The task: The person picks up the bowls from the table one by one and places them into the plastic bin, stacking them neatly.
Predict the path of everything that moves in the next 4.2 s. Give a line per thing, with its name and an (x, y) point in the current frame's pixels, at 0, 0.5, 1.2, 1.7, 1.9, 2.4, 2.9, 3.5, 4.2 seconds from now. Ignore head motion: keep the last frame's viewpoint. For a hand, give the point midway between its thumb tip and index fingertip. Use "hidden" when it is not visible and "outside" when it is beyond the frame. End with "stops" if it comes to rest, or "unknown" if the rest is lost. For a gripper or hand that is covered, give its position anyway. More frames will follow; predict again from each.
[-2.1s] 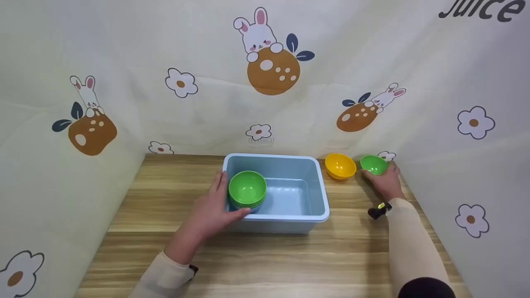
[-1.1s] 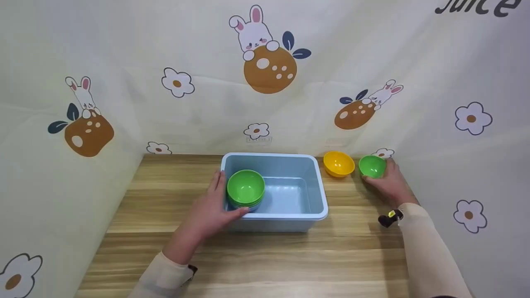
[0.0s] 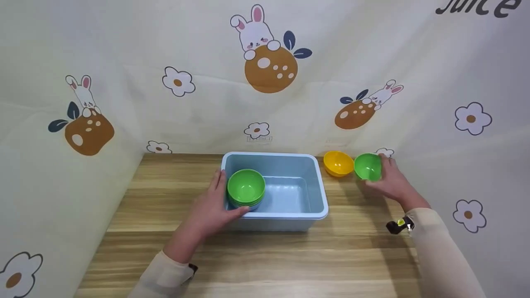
green plastic bowl: (368, 167) (356, 161) (346, 158) (341, 158) (338, 158) (326, 158) (311, 160) (295, 164) (275, 169)
right hand: (368, 170) (355, 164) (343, 160) (339, 160) (336, 161) (323, 161) (308, 164) (291, 166) (271, 172)

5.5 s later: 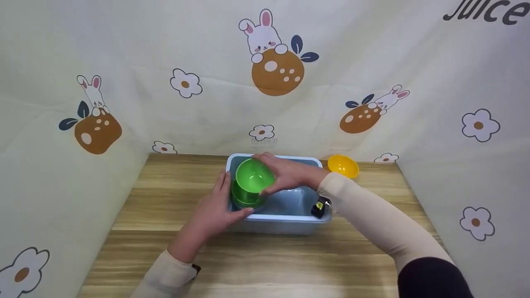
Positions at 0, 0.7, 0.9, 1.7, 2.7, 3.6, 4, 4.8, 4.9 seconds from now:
green plastic bowl: (255, 176) (251, 180) (250, 182) stops
right hand: (251, 179) (247, 182) (246, 184) (247, 189) (249, 187) (317, 155) (340, 156) (343, 166) (342, 166)

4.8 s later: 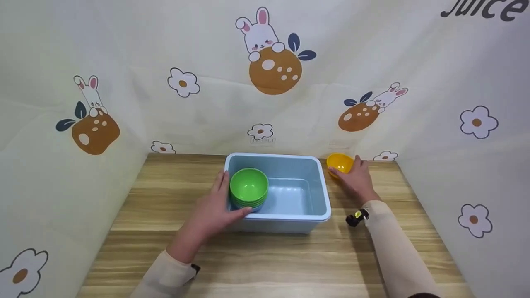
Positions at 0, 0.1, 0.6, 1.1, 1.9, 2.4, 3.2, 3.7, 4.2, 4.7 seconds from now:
yellow plastic bowl: (340, 166) (340, 166) (340, 165) (340, 165) (341, 164) (343, 161) (335, 158) (330, 158) (323, 159) (315, 160)
right hand: (342, 164) (341, 165) (340, 166) (339, 168) (339, 166) (339, 162) (333, 159) (326, 160) (319, 161) (311, 161)

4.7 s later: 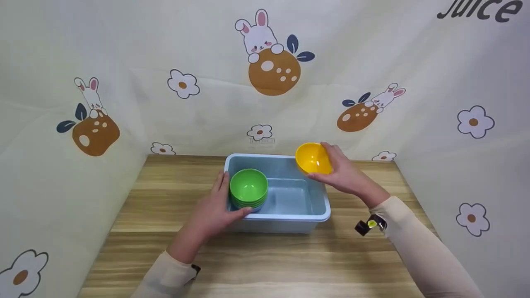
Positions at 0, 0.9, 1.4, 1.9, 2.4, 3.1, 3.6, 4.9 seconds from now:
yellow plastic bowl: (314, 160) (294, 164) (281, 167) (270, 168) (259, 173) (253, 176) (250, 178) (248, 184)
right hand: (310, 162) (290, 167) (278, 169) (266, 171) (256, 174) (249, 178) (246, 182) (244, 187)

